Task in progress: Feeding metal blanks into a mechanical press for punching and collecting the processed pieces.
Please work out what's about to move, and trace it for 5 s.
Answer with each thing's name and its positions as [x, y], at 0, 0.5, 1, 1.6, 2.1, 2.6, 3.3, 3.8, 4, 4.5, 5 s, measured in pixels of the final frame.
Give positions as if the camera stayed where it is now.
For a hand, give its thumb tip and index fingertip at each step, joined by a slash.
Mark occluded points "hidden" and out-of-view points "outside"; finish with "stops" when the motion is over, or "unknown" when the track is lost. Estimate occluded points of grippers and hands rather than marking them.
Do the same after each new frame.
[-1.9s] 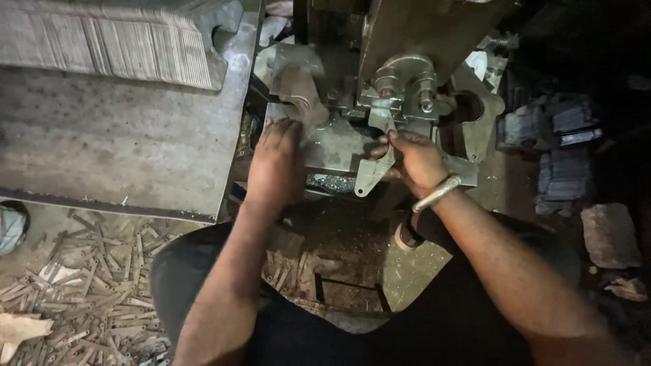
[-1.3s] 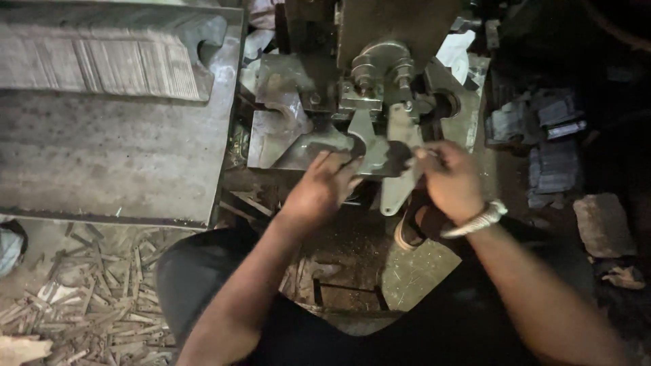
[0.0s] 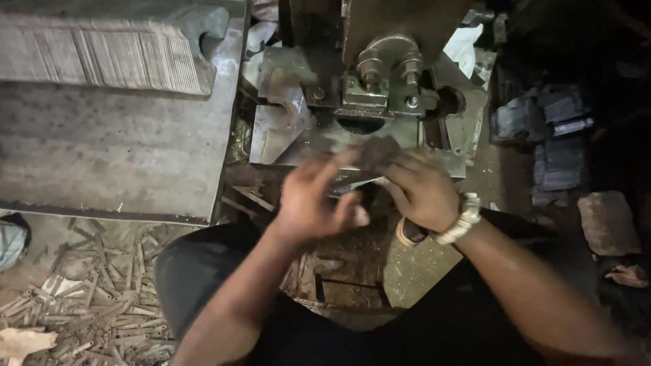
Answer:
grey notched metal plate: [368, 168] [372, 150] [373, 148] [462, 130] [477, 104] [477, 104] [477, 104] [477, 104] hidden hidden hidden
grey notched metal plate: [295, 115] [294, 109] [298, 108] [377, 140] [382, 137] [377, 165] [378, 150] [400, 164] [478, 145] [453, 122] hidden
left hand: [362, 193]/[356, 150] [286, 147]/[284, 118] [299, 144]/[304, 115] [374, 178]/[372, 151] [377, 178]/[377, 151] [380, 192]/[367, 147] [316, 153]/[313, 140] [336, 154]/[330, 146] [346, 156]/[343, 155] [375, 191]/[373, 189] [493, 144]/[488, 94]
right hand: [386, 183]/[375, 163] [378, 127]/[371, 135] [384, 129]/[374, 131] [479, 111]/[481, 105] [453, 141]/[456, 128] [384, 180]/[381, 170] [386, 128]/[375, 138] [416, 154]/[411, 152] [495, 133]/[490, 129] [499, 108]/[491, 113] [470, 91]/[444, 111]

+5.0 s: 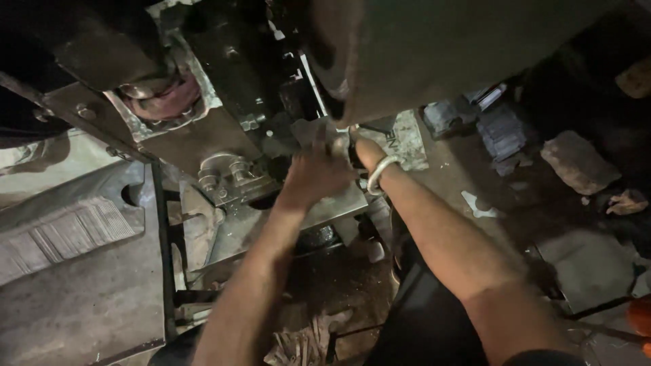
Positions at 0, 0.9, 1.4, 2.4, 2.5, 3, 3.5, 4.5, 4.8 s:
stack of punched metal plates: [334, 142] [330, 140] [329, 148] [310, 171] [311, 172] [311, 180] [312, 181] [308, 184] [306, 183]
left hand: [360, 171]/[340, 135] [350, 157]/[347, 158] [347, 146]/[338, 143] [318, 181]/[300, 154] [323, 192]/[295, 151] [306, 173]/[296, 156] [302, 171]/[298, 158] [293, 165]/[300, 158] [292, 163]/[299, 158]
right hand: [352, 126]/[343, 149] [349, 126]/[336, 136] [349, 133]/[345, 153] [331, 151]/[343, 150] [334, 153]/[347, 151] [316, 167]/[316, 139] [315, 168]/[318, 150] [314, 173]/[310, 153] [312, 173]/[306, 151]

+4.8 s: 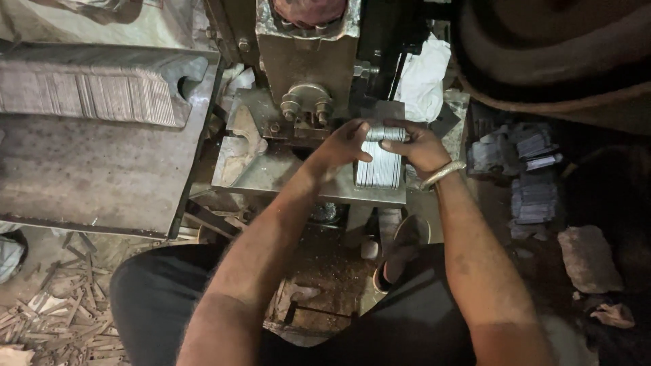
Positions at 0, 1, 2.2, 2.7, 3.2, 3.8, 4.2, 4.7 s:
stack of punched metal plates: [380, 153] [384, 155] [385, 156] [383, 146] [378, 145] [392, 161] stops
left hand: [370, 128]/[373, 126] [375, 133]/[378, 133] [385, 144]/[381, 131] [367, 131]/[364, 120] [343, 142]/[354, 132] [322, 275]/[328, 251] [327, 265]/[327, 258] [310, 254]/[317, 249]
right hand: [384, 147]/[384, 123] [390, 148]/[390, 130] [397, 148]/[393, 133] [372, 142]/[414, 134] [357, 144]/[399, 139] [371, 141]/[395, 141] [375, 144]/[398, 139] [378, 144]/[413, 137]

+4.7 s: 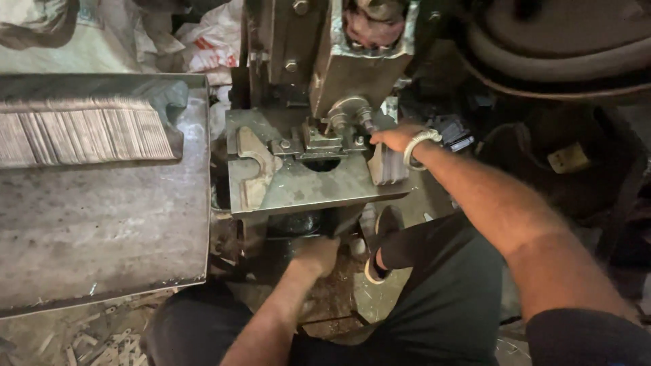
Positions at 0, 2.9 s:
stack of punched metal plates: [389, 153] outside
left hand: [331, 252]/[332, 247] [293, 266]/[303, 261]
right hand: [374, 142]/[398, 133] outside

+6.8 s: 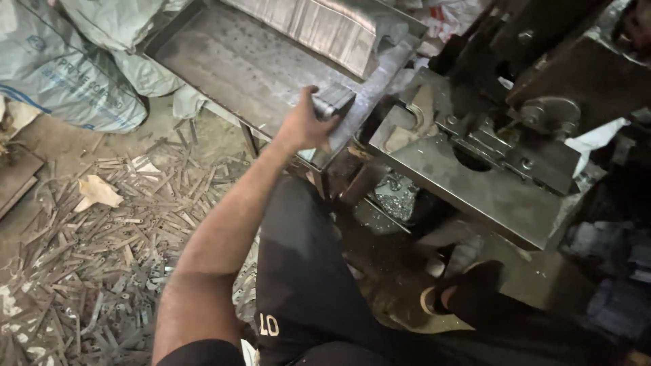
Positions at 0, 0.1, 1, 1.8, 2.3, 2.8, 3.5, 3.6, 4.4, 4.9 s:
bundle of grey metal blanks: [325, 114] [324, 115] [411, 100] [424, 108] [420, 117] stops
thin bundle of metal blanks: hidden hidden hidden hidden [394, 37] [363, 40] [371, 37] [374, 42] [375, 51] [347, 113]
left hand: [337, 122]/[314, 91] [333, 120]/[311, 92] [410, 111]/[397, 69] [415, 149]/[448, 95] [367, 78]/[361, 78] [366, 43]/[358, 17] [373, 32]/[371, 26] [376, 37]/[374, 32] [372, 61]/[362, 49] [339, 125]/[340, 101]

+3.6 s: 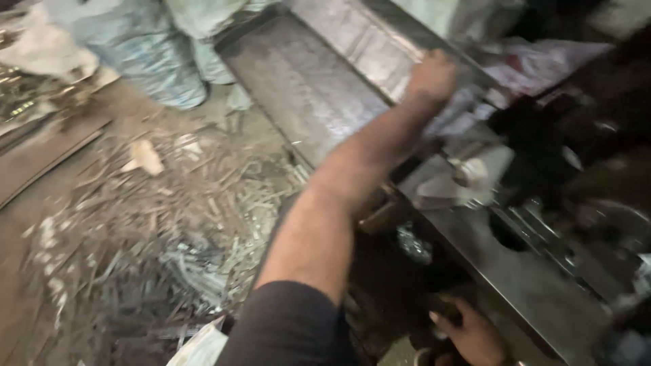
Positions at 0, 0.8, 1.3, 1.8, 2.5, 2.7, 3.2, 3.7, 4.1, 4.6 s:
thin bundle of metal blanks: [442, 84] [440, 93] [395, 150] [399, 141] [503, 154] [501, 162] [512, 177] stops
rusty notched metal blank: hidden hidden hidden hidden [509, 136] [502, 146] [501, 156] [544, 229] [540, 257] [530, 258]
left hand: [447, 79]/[446, 74] [435, 102]/[428, 88] [384, 158]/[391, 134] [394, 152]/[406, 119] [480, 160]/[515, 124] [483, 169]/[507, 129] [472, 167]/[479, 157] [506, 245]/[517, 235] [514, 278]/[527, 266] [498, 281]/[516, 270]
right hand: [433, 315]/[444, 300] [441, 316]/[456, 302] [442, 323]/[453, 308] [444, 325]/[459, 310] [454, 328]/[469, 314] [455, 328]/[474, 312] [458, 332]/[474, 313] outside outside outside

